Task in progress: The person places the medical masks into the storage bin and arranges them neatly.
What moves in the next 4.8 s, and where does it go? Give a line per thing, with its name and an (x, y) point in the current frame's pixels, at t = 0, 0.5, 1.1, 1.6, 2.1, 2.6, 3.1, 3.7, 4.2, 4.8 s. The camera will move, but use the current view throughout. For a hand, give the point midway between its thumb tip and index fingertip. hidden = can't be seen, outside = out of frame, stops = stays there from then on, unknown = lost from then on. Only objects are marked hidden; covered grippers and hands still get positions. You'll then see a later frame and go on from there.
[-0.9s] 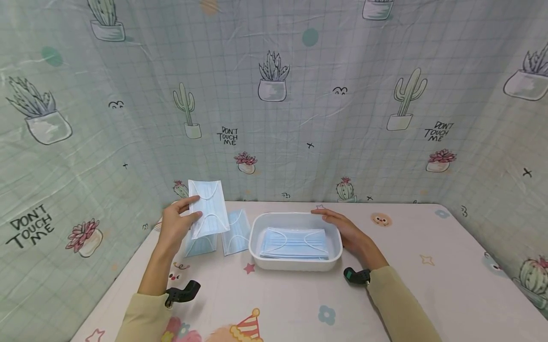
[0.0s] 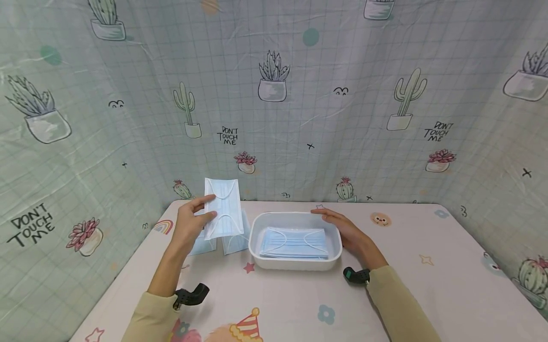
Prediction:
light blue medical mask: (223, 208) (229, 209) (232, 210) (238, 213) (246, 215) (259, 218) (268, 218) (276, 217) (284, 219) (293, 230)
left hand: (211, 205) (216, 206) (220, 206) (227, 209) (236, 210) (250, 213) (259, 212) (267, 211) (277, 212) (289, 221)

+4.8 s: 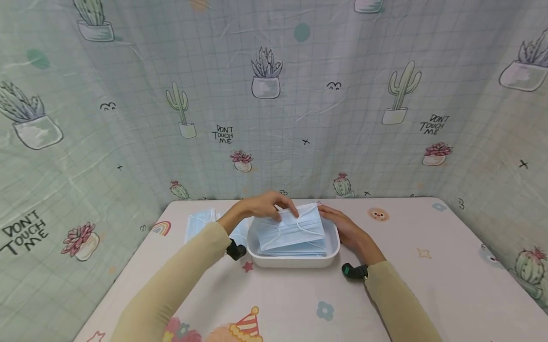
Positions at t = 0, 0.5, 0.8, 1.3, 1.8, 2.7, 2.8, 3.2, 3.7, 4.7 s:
light blue medical mask: (289, 228) (293, 235) (293, 238) stops
left hand: (286, 220) (292, 227) (292, 230) (290, 226) (290, 225) (288, 226) (287, 225) (286, 223) (281, 214) (194, 213)

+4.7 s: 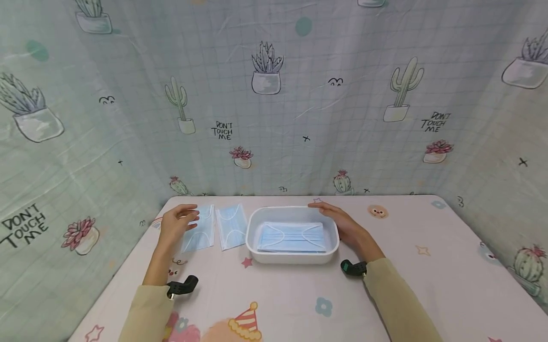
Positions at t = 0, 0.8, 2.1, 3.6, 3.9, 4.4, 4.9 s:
light blue medical mask: (200, 229) (200, 229) (200, 229) (193, 231) (193, 230) (192, 229) (189, 233)
left hand: (193, 210) (183, 224) (182, 232) stops

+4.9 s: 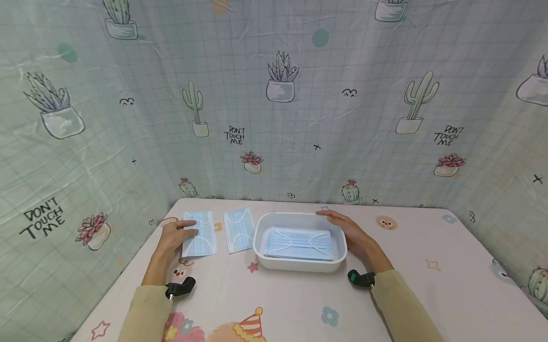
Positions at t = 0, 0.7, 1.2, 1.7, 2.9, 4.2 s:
light blue medical mask: (199, 234) (196, 232) (197, 233) (196, 229) (199, 220) (210, 216)
left hand: (192, 229) (192, 228) (193, 228) (192, 225) (194, 213) (207, 211)

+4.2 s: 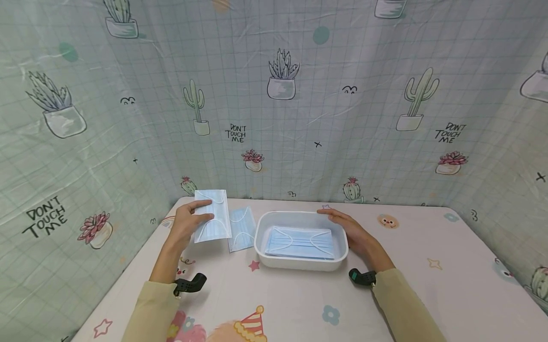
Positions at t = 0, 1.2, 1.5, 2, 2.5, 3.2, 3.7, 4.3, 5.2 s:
light blue medical mask: (211, 215) (225, 215) (225, 214) (227, 214) (231, 215) (237, 217) (241, 218) (245, 219) (265, 220)
left hand: (209, 209) (222, 209) (222, 209) (224, 209) (228, 209) (235, 211) (239, 211) (243, 213) (265, 213)

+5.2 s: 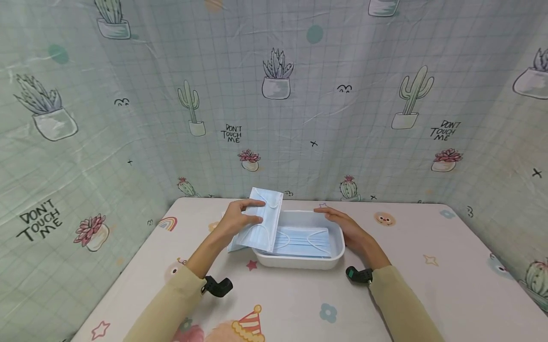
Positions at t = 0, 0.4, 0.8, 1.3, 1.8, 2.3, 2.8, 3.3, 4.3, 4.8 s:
light blue medical mask: (261, 219) (269, 216) (279, 217) (289, 223) (294, 228) (296, 234) stops
left hand: (261, 213) (270, 209) (281, 212) (289, 219) (295, 224) (299, 231) (301, 235) (299, 235) (294, 226) (293, 224)

